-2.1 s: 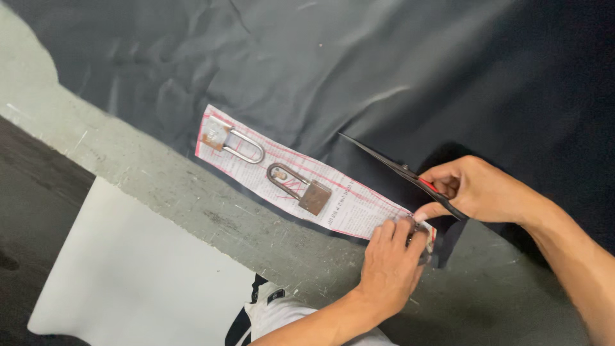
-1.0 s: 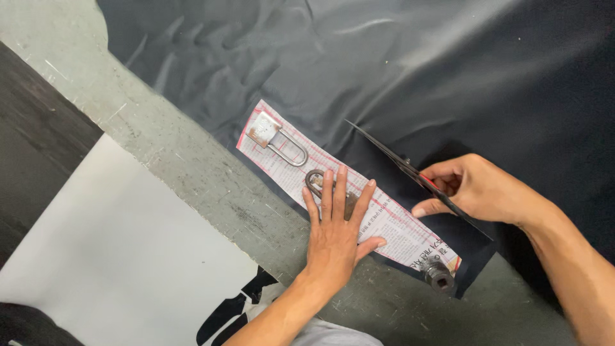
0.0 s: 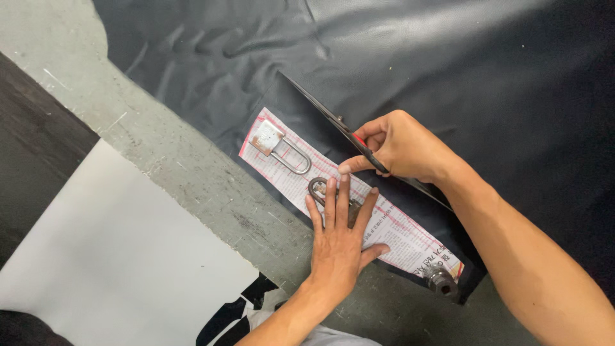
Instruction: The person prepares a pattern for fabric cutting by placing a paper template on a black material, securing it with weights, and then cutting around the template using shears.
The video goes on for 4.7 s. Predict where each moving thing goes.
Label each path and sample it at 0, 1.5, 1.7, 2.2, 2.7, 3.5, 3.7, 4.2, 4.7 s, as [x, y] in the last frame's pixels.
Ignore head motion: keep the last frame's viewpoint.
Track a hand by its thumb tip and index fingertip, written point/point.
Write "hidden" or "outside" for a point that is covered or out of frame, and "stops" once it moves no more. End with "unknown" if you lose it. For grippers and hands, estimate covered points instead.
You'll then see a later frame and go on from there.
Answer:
shears with red and black handles: [350, 136] outside stops
silver padlock: [280, 146] [302, 156] [316, 202] [446, 342] [419, 314] [484, 330] [478, 333] stops
rusty brown padlock: [336, 201] [336, 201] [336, 201] [336, 201] [352, 202] [446, 315] [443, 326] [446, 322] [445, 319]
round metal socket weight: [440, 280] [465, 299] [456, 284] outside outside stops
left hand: [388, 250]/[373, 190] [293, 167]/[302, 143] [311, 213]/[317, 192] [427, 323]/[448, 311] [360, 230]/[370, 199] [451, 336]/[464, 304] [460, 341]/[472, 308] [460, 337]/[474, 305] [459, 334]/[473, 302]
right hand: [342, 173]/[353, 157] [435, 304]/[466, 270] [417, 287]/[428, 263] [485, 341]/[504, 328] [404, 322]/[420, 302] [495, 337]/[525, 329] outside outside outside

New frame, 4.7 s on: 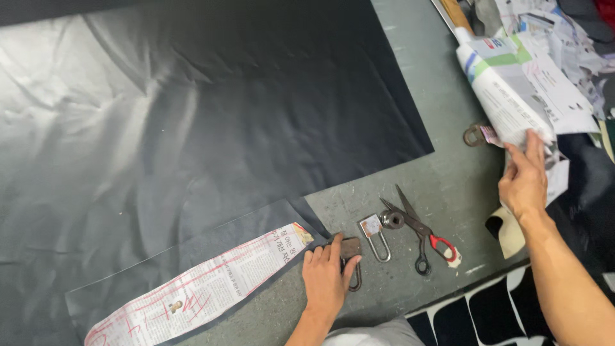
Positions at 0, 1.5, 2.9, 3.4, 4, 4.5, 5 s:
rusty brown padlock: [352, 259] [351, 260] [351, 258] [354, 263] [353, 264] [388, 285] [388, 285]
folded newspaper with green stripe: [524, 91] [500, 104] [532, 84] [505, 109] [518, 115] stops
large black leather offcut with cream backing: [582, 197] [582, 197] [582, 197] [582, 197] outside outside [597, 180]
small newspaper scrap: [553, 173] [523, 180] [583, 139] [493, 186] [502, 212] stops
left hand: [359, 258]/[339, 234] [358, 258]/[340, 233] [357, 258]/[339, 233] [362, 262]/[346, 236] [363, 264]/[349, 239] [432, 248]/[419, 235] [495, 193]/[481, 188]
right hand: [513, 165]/[506, 148] [479, 181]/[503, 138] [600, 106]/[600, 88] [479, 171]/[492, 145] [567, 202]/[599, 195] [560, 184]/[569, 171] [536, 235]/[526, 215]

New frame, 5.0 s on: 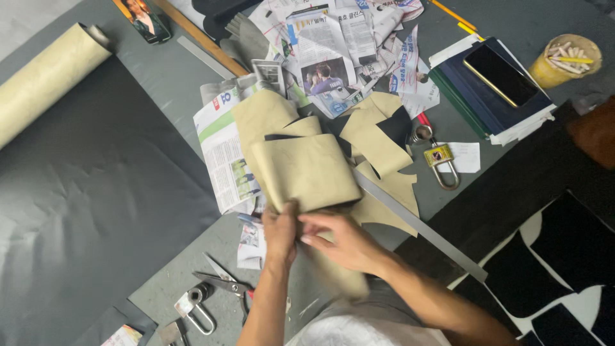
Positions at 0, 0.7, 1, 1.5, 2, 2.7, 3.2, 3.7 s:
newspaper template with red lines: [123, 337] [123, 337] [123, 337] [123, 337] [123, 337] [123, 337] [139, 340] [132, 343]
cut strip of black leather: [115, 323] [115, 323] [115, 323] [115, 323] [115, 323] [115, 323] [123, 312] [112, 319]
large black leather offcut with cream backing: [303, 175] [275, 189] [288, 177] [293, 166] [269, 187] stops
white marking pen: hidden [311, 103] [311, 103] [323, 73] [271, 153] [153, 332] [146, 328] [145, 341]
long gray ruler strip: [419, 225] [350, 151] [365, 170] [365, 170] hidden hidden hidden hidden
left hand: [291, 200]/[290, 195] [240, 210]/[237, 203] [267, 189]/[246, 179] [340, 202]/[292, 168] [228, 301]/[227, 277] outside outside outside
right hand: [312, 238]/[306, 217] [385, 178]/[385, 162] [326, 114]/[318, 102] [328, 82]/[329, 79] [362, 162]/[366, 161] [187, 295]/[187, 288] [176, 300]/[175, 293] [176, 310]/[174, 302]

